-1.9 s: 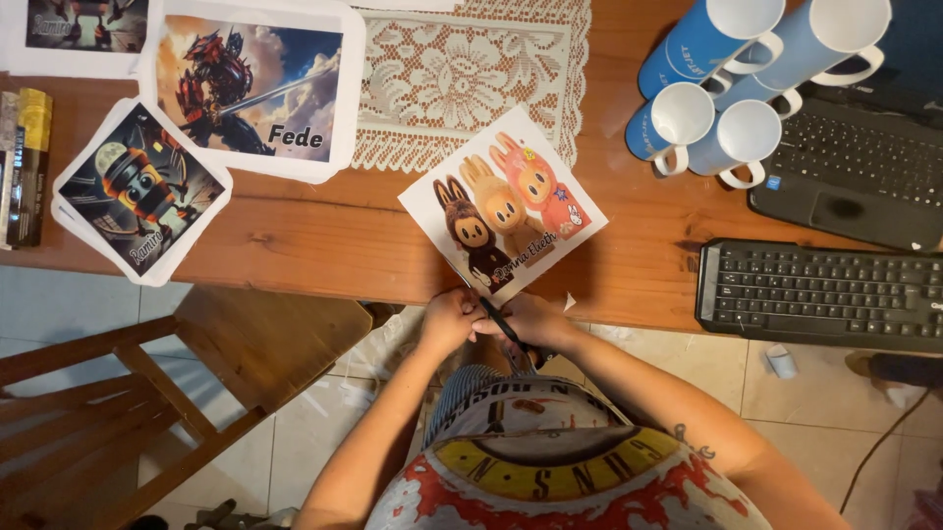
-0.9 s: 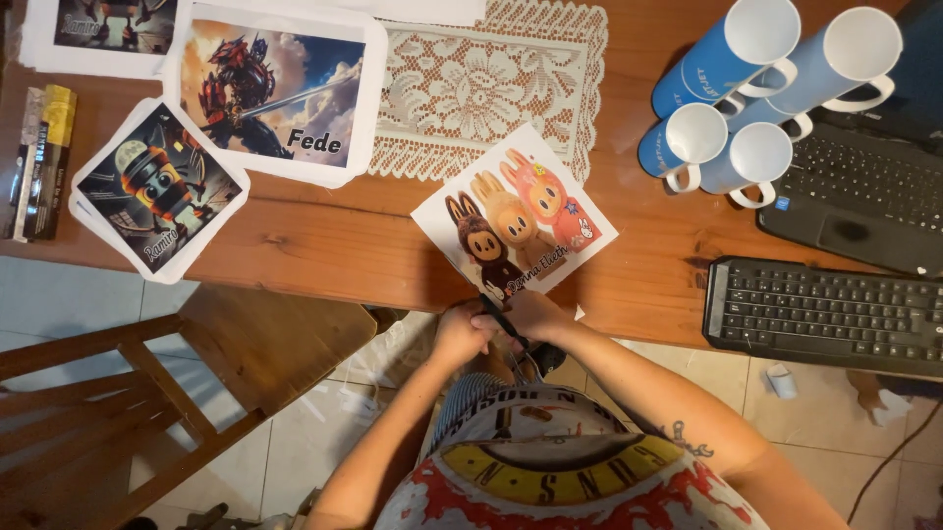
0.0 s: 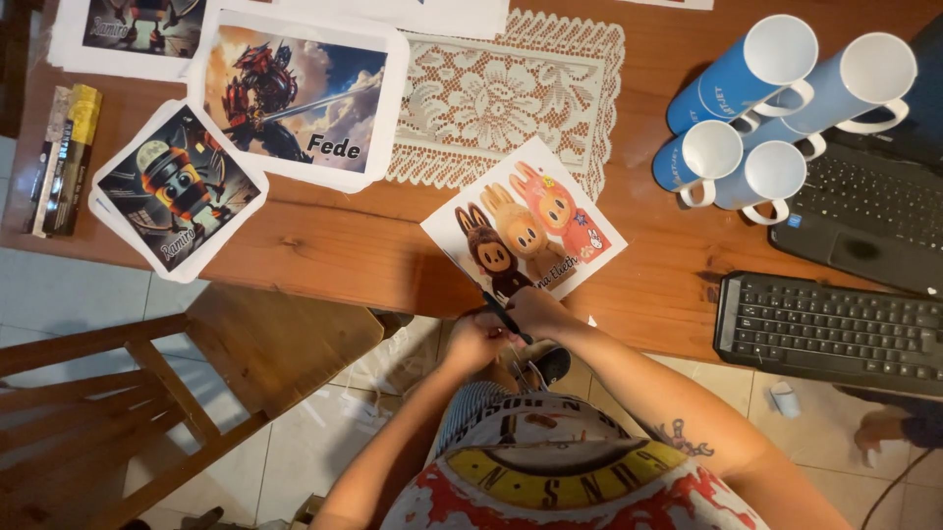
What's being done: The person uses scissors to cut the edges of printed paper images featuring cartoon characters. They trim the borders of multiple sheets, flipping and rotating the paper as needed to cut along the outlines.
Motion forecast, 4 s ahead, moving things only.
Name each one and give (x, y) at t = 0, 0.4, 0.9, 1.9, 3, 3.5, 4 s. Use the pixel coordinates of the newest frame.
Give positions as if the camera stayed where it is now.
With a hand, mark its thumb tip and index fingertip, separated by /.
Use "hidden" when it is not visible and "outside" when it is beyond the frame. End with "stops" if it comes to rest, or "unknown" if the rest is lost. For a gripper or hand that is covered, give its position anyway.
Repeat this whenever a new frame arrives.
black-handled scissors: (495, 306) (492, 299) (484, 294) (470, 281) (452, 265) (445, 261) (538, 355)
left hand: (517, 336)/(509, 336) (513, 336)/(490, 345) (511, 327)/(494, 343) (509, 336)/(501, 341) (509, 342)/(501, 343) (509, 342)/(500, 344) (410, 409)/(408, 408)
right hand: (502, 322)/(506, 341) (499, 307)/(504, 324) (491, 305)/(496, 318) (467, 295)/(493, 308) (450, 280)/(471, 297) (457, 273)/(472, 288) (533, 373)/(553, 362)

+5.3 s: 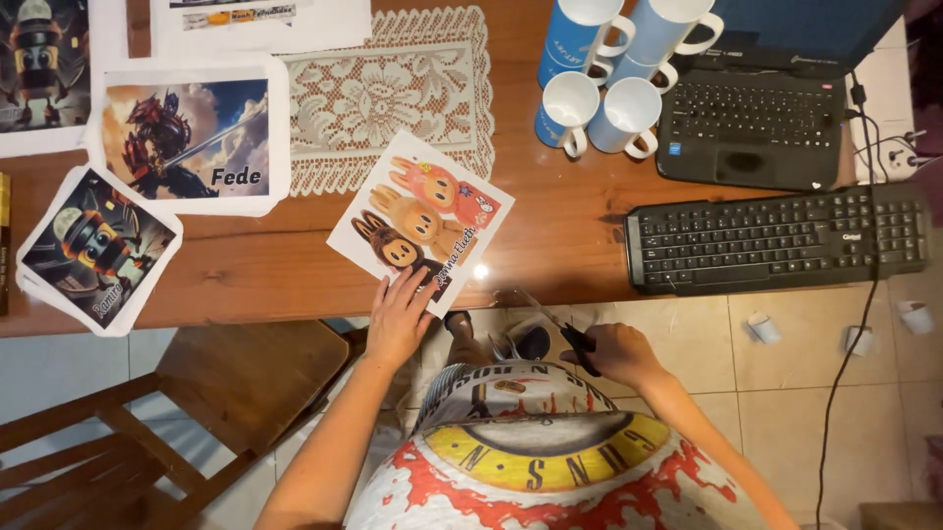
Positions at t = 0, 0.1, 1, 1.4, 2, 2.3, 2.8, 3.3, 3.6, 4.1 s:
black-handled scissors: (569, 333) (570, 332) (582, 323) (587, 324) (555, 287) (532, 351) (507, 353) (484, 343) stops
paper print of three bunny characters: (421, 224) (425, 228) (402, 179) (436, 211) (462, 216) stops
left hand: (431, 317)/(437, 284) (440, 318)/(445, 287) (332, 207)/(332, 200) (401, 271)/(398, 270) (442, 291)/(443, 295) (442, 303)/(443, 308) (447, 307)/(448, 312) (449, 313)/(449, 315) stops
right hand: (566, 359)/(588, 359) (573, 355)/(591, 355) (575, 347)/(602, 353) (572, 344)/(605, 355) (563, 301)/(564, 317) (534, 369)/(553, 375) (505, 374)/(526, 382) (475, 370)/(498, 379) stops

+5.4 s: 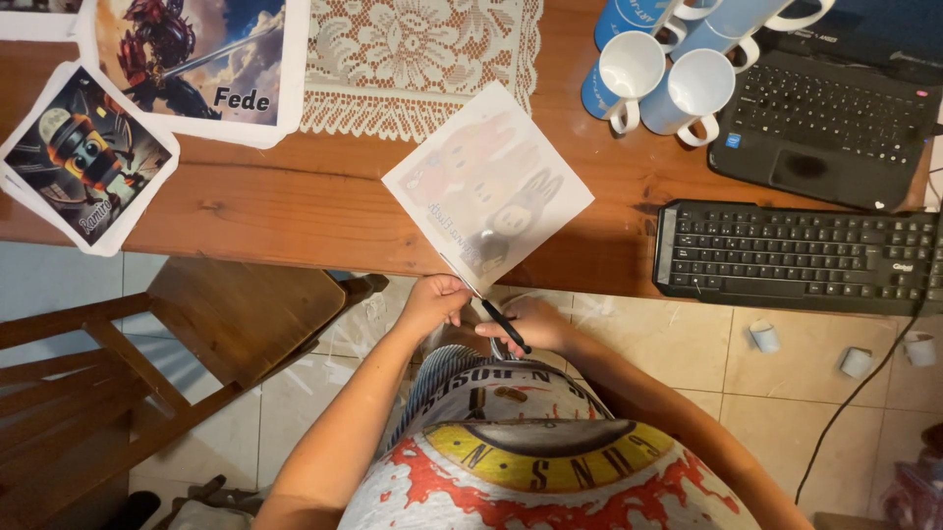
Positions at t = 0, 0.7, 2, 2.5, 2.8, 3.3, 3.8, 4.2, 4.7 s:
black-handled scissors: (488, 306) (482, 307) (467, 296) (468, 317) (534, 250) (574, 275) (667, 320) (659, 343) (665, 359)
paper print of three bunny characters: (488, 188) (487, 198) (480, 201) (481, 198) (481, 198) (484, 199) (554, 328) (579, 388) (584, 397)
left hand: (468, 295)/(471, 294) (468, 311)/(476, 307) (476, 317)/(472, 334) (423, 335)/(422, 338) (426, 307)/(431, 283) (474, 281)/(503, 269) (579, 308)/(576, 304) (632, 369)/(643, 367) (635, 384)/(642, 381)
right hand: (476, 332)/(502, 342) (454, 327)/(489, 339) (472, 311)/(476, 327) (454, 337)/(486, 331) (519, 276)/(537, 281) (553, 296)/(571, 308) (643, 380)/(686, 351) (644, 408)/(706, 385) (653, 409)/(727, 405)

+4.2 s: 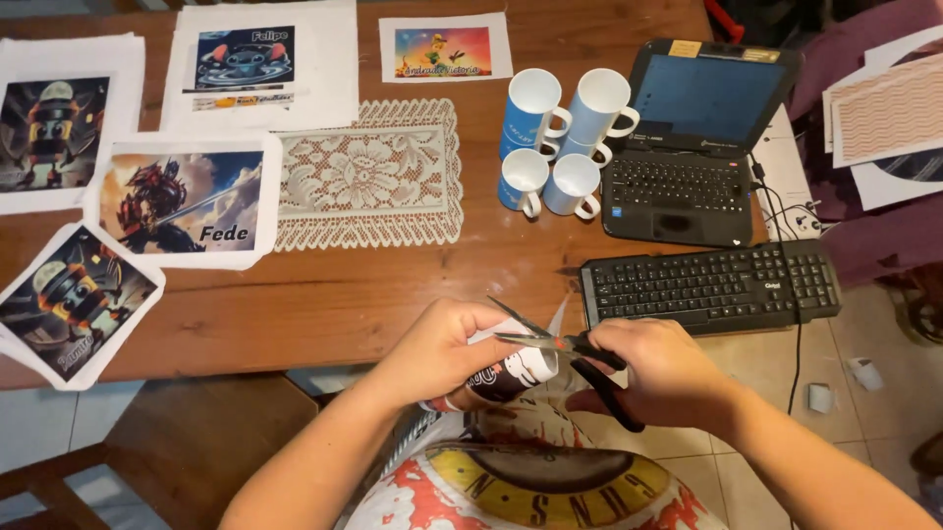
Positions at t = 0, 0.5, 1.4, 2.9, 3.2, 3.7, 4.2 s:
black-handled scissors: (567, 344) (572, 354) (575, 363) (568, 371) (559, 348) (584, 316) (624, 317)
paper print of three bunny characters: (498, 374) (507, 384) (512, 390) (510, 412) (515, 404) (513, 379) (567, 364)
left hand: (529, 345)/(538, 343) (538, 360)/(543, 359) (529, 381)/(535, 370) (524, 392)/(521, 383) (534, 391)/(535, 385) (490, 340)/(508, 352) (318, 341)/(318, 351)
right hand: (569, 402)/(608, 369) (574, 399)/(624, 379) (581, 413)/(631, 388) (605, 406)/(636, 388) (565, 418)/(601, 382) (567, 376)/(586, 370) (586, 382)/(610, 381)

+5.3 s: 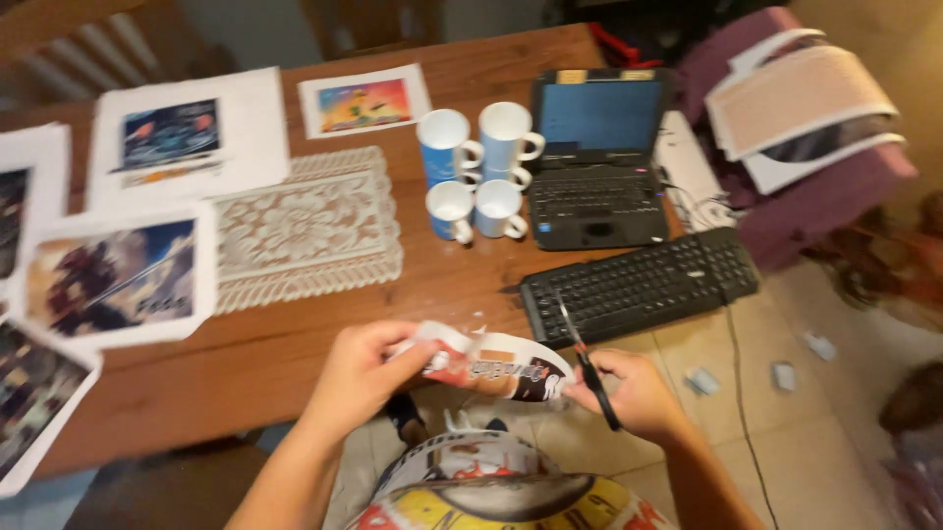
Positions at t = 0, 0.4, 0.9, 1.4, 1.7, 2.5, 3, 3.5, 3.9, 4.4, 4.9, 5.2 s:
black-handled scissors: (584, 358) (516, 380) (509, 382) (516, 388) (514, 387) (517, 394) (514, 394) (496, 355) (597, 303) (496, 378) (488, 388) (494, 390)
paper print of three bunny characters: (494, 367) (463, 406) (453, 412) (443, 422) (442, 426) (444, 447) (452, 450) (465, 429) (457, 379) (428, 412) (432, 424) (432, 429)
left hand: (434, 346)/(441, 344) (461, 378)/(472, 379) (450, 388)/(467, 385) (451, 397)/(463, 389) (451, 407)/(463, 399) (458, 407)/(464, 397) (459, 406)/(458, 404) (467, 426)/(470, 409) (378, 389)/(378, 380) (435, 394)/(451, 387) (439, 408)/(451, 408) (439, 410)/(454, 411)
right hand: (567, 389)/(582, 386) (528, 445)/(562, 403) (516, 441)/(559, 399) (528, 432)/(573, 405) (527, 445)/(573, 405) (530, 448)/(576, 407) (529, 423)/(577, 398) (487, 422)/(510, 408) (568, 356)/(578, 356) (505, 444)/(536, 399) (495, 449)/(529, 401) (505, 445)/(548, 404)

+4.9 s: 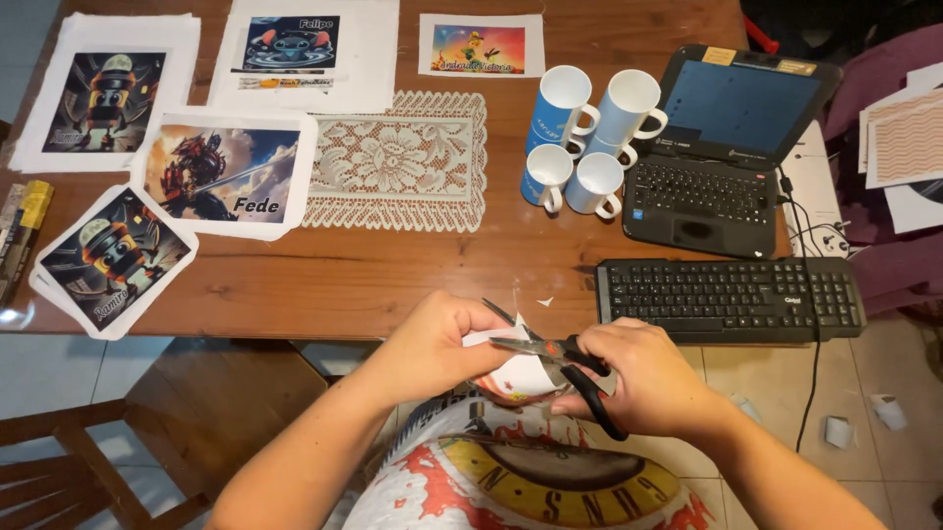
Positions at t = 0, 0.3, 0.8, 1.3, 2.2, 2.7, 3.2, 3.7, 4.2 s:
black-handled scissors: (557, 352) (563, 355) (575, 356) (575, 356) (579, 353) (636, 298) (614, 337) (565, 343) (572, 351)
paper print of three bunny characters: (508, 368) (507, 373) (502, 377) (509, 386) (509, 391) (524, 357) (525, 327) (514, 364) (508, 376)
left hand: (520, 354)/(529, 358) (519, 356)/(532, 361) (525, 358)/(531, 360) (530, 366)/(538, 353) (538, 376)/(529, 363) (496, 372)/(489, 358) (484, 292)/(494, 288) (527, 348)/(544, 347) (524, 354)/(545, 352)
right hand: (551, 410)/(596, 375) (563, 409)/(616, 382) (575, 413)/(641, 382) (581, 415)/(647, 382) (592, 401)/(646, 379) (598, 346)/(620, 345) (606, 381)/(635, 367) (566, 404)/(613, 363) (579, 404)/(634, 378)

